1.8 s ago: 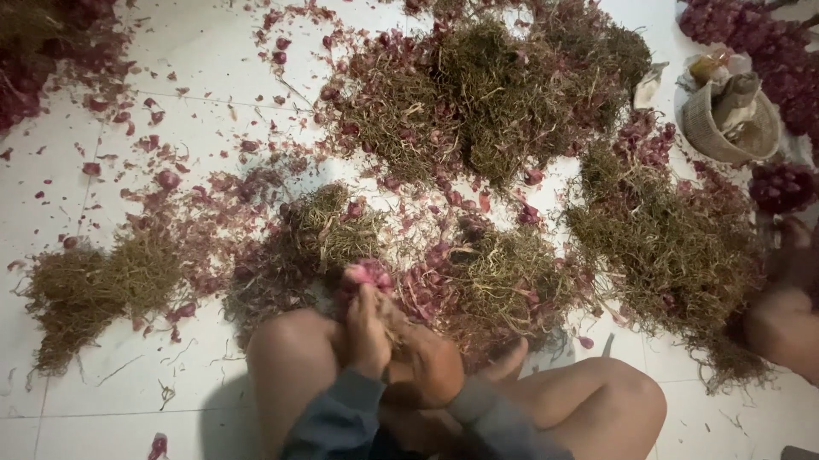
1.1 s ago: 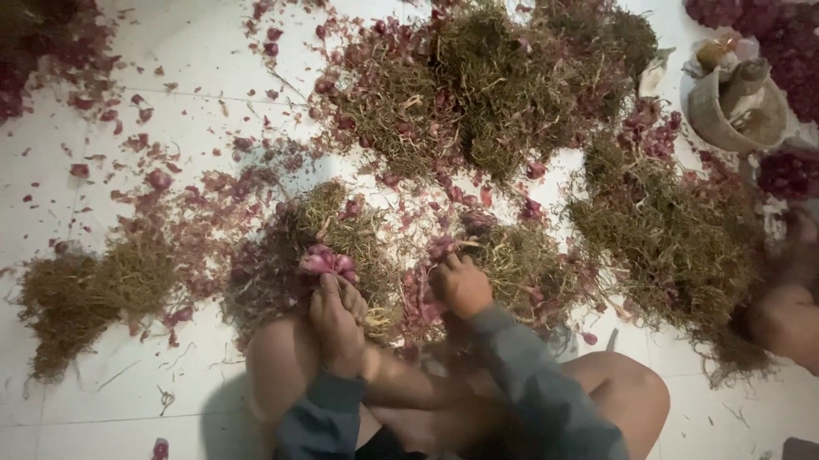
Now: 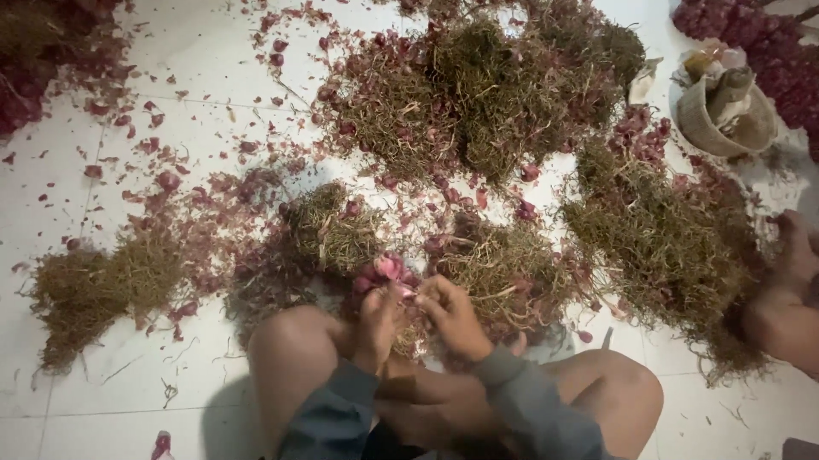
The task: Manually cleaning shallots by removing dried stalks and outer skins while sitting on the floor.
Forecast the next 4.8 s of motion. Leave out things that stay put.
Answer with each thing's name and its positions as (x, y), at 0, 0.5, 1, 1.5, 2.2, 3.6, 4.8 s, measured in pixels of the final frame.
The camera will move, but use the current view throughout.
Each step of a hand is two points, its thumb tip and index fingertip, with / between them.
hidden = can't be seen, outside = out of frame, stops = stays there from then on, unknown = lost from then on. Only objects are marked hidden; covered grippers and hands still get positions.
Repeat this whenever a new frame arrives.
bunch of red shallots: (385, 275) (322, 258) (382, 267) (381, 275) (396, 281) (385, 273) (407, 281)
left hand: (400, 277)/(406, 295) (337, 261)/(353, 299) (398, 271)/(399, 298) (398, 277)/(403, 295) (412, 297)/(420, 308) (383, 282)/(399, 278) (445, 300)/(438, 307)
right hand: (416, 298)/(415, 296) (508, 294)/(506, 290) (421, 312)/(425, 280) (424, 305)/(419, 306) (460, 288)/(458, 286) (425, 337)/(412, 319) (444, 297)/(435, 293)

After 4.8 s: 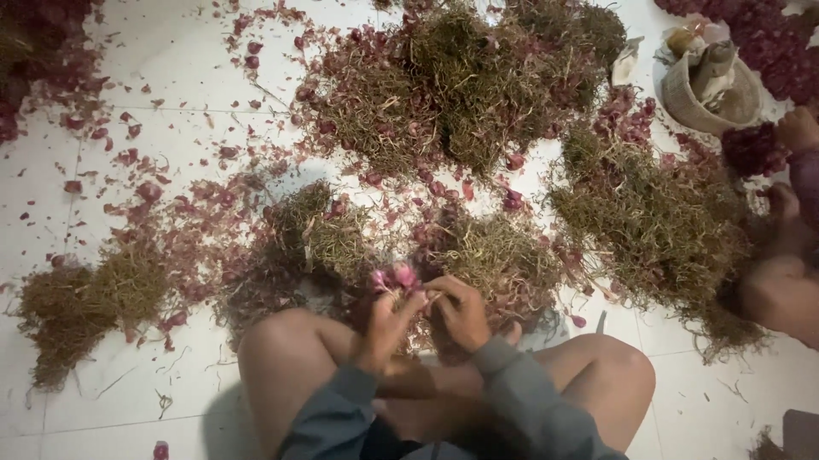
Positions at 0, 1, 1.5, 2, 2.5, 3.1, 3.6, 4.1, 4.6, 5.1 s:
bunch of red shallots: (394, 279) (365, 269) (376, 277) (383, 279) (370, 279) (378, 283) (382, 286) (297, 263) (302, 263) (315, 262)
small heap of shallots with dried stalks: (489, 262) (489, 262) (489, 262) (489, 262) (489, 262) (489, 262) (489, 262) (489, 262) (494, 243) (438, 252)
left hand: (433, 294)/(427, 302) (388, 279)/(391, 286) (396, 280)/(400, 309) (408, 287)/(408, 306) (382, 280)/(394, 297) (386, 282)/(400, 298) (390, 294)/(403, 293) (286, 275)/(309, 281) (293, 273)/(320, 279) (313, 271)/(335, 278)
right hand: (432, 292)/(423, 288) (424, 290)/(427, 260) (386, 314)/(392, 289) (408, 290)/(409, 294) (479, 282)/(470, 288) (398, 314)/(395, 290) (404, 327)/(396, 299) (475, 339)/(468, 329) (472, 262)/(480, 224) (463, 247)/(456, 223)

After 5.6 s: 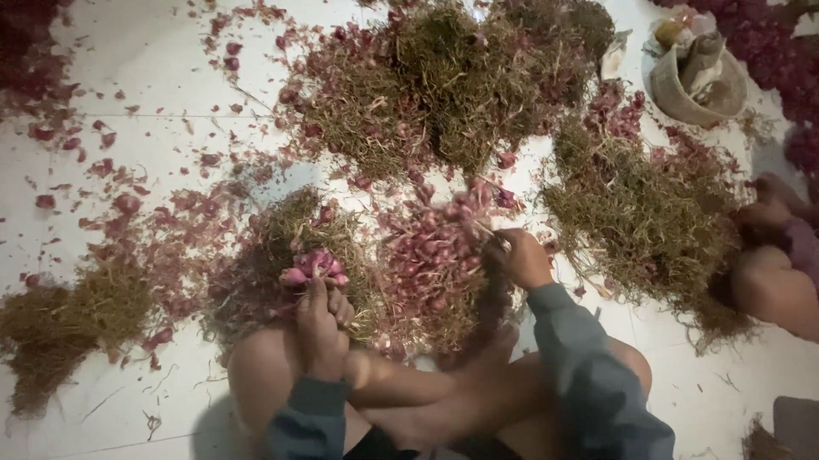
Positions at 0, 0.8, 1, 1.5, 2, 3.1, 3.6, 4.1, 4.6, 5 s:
bunch of red shallots: (314, 271) (340, 269) (352, 275) (380, 289) stops
left hand: (309, 281)/(332, 290) (340, 278)/(361, 288) (358, 272)/(380, 285) (416, 300)/(410, 323) (393, 295)/(385, 311) (420, 309)/(411, 309) (427, 318)/(418, 313) (421, 316)/(415, 311) stops
right hand: (490, 251)/(495, 235) (451, 249)/(447, 234) (450, 261)/(443, 252) (414, 295)/(412, 286) (406, 307)/(408, 291) (417, 290)/(420, 292) (409, 281)/(413, 283) (408, 289)/(410, 294) (403, 286)/(406, 291) (442, 256)/(437, 258)

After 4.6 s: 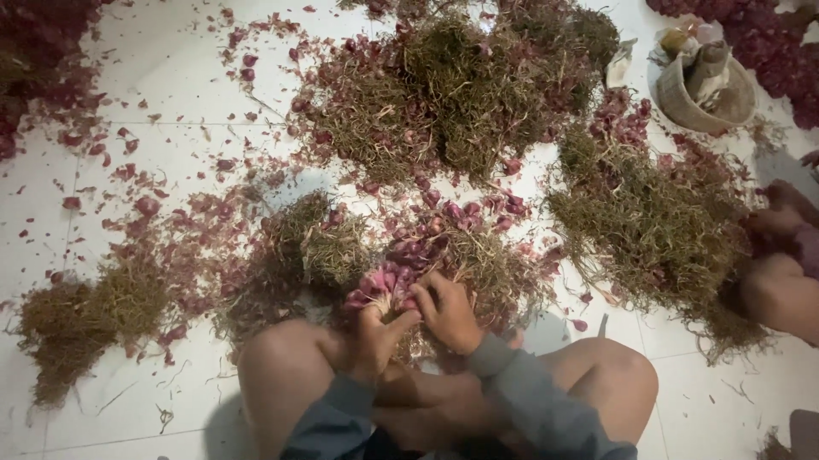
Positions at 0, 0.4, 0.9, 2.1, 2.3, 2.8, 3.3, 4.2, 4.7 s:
bunch of red shallots: (383, 290) (384, 293) (376, 291) (356, 280) (366, 286) (374, 296) (382, 298) (293, 270) (329, 271)
left hand: (427, 310)/(417, 310) (429, 315)/(417, 315) (402, 312)/(397, 323) (376, 303)/(354, 289) (380, 313)/(375, 327) (391, 296)/(409, 310) (385, 302)/(409, 310) (264, 264)/(303, 287) (327, 277)/(349, 291)
right hand: (409, 289)/(412, 294) (447, 260)/(443, 262) (399, 300)/(409, 305) (419, 313)/(419, 271) (398, 323)/(392, 319) (428, 277)/(429, 279) (407, 327)/(399, 291) (423, 301)/(419, 297) (425, 286)/(425, 282)

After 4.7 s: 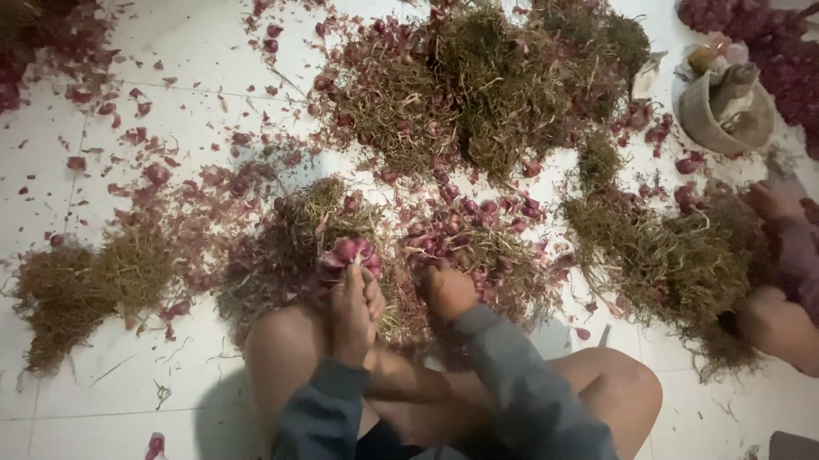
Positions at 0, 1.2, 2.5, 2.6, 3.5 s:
bunch of red shallots: (349, 259) (366, 263) (396, 282) (394, 283) (337, 259)
left hand: (347, 265)/(368, 282) (367, 271)/(384, 284) (403, 288)/(420, 287) (403, 290)/(417, 288) (335, 262)/(355, 287)
right hand: (436, 282)/(436, 278) outside (413, 306)/(403, 286) (417, 313)/(406, 283) (434, 280)/(426, 273)

